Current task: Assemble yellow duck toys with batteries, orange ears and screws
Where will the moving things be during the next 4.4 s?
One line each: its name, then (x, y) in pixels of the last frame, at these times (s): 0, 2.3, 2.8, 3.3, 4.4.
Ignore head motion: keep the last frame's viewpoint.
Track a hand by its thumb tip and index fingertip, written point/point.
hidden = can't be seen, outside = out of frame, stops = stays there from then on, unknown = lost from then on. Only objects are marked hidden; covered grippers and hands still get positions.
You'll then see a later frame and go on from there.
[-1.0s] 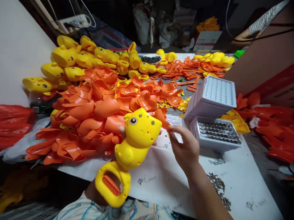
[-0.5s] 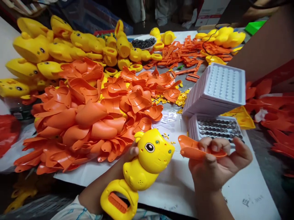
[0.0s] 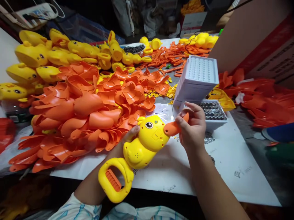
yellow duck toy body: (137, 153) hidden hidden (141, 152) (150, 158)
narrow orange beak piece: (175, 126) hidden hidden (167, 121) (175, 129)
wide orange beak piece: hidden hidden hidden (239, 56) (170, 115)

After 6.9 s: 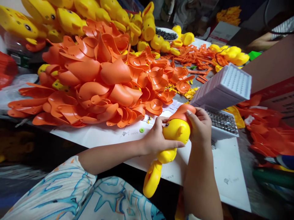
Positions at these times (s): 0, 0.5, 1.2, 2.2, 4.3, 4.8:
yellow duck toy body: (166, 152) (164, 150) (172, 139) (172, 143) hidden hidden
narrow orange beak piece: hidden hidden (201, 102) (195, 104) hidden hidden
wide orange beak piece: (183, 112) (190, 113) (186, 98) (178, 103) hidden hidden
thin white plastic stick: hidden hidden hidden hidden (182, 113) (182, 121)
left hand: (186, 147)/(168, 119) (185, 147)/(171, 123) (174, 126)/(162, 115) (169, 117)/(159, 126) unknown
right hand: (186, 110)/(189, 110) (206, 110)/(190, 105) (194, 112)/(187, 99) (182, 116)/(190, 102) (182, 117)/(182, 111) (194, 120)/(187, 118)

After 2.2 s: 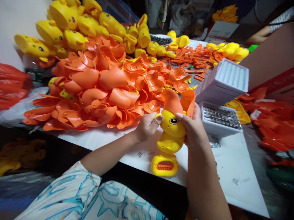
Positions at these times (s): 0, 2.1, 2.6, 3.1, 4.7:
yellow duck toy body: (169, 141) hidden hidden (145, 128) (151, 134)
narrow orange beak piece: (188, 101) hidden hidden (175, 98) (175, 98)
wide orange beak piece: (172, 101) hidden hidden (160, 86) (161, 90)
thin white plastic stick: hidden (180, 112) (177, 119) (187, 120) (188, 116)
right hand: (176, 113)/(186, 100) (180, 116)/(180, 111) (187, 116)/(183, 116) (173, 117)/(176, 117) (176, 115)/(181, 102)

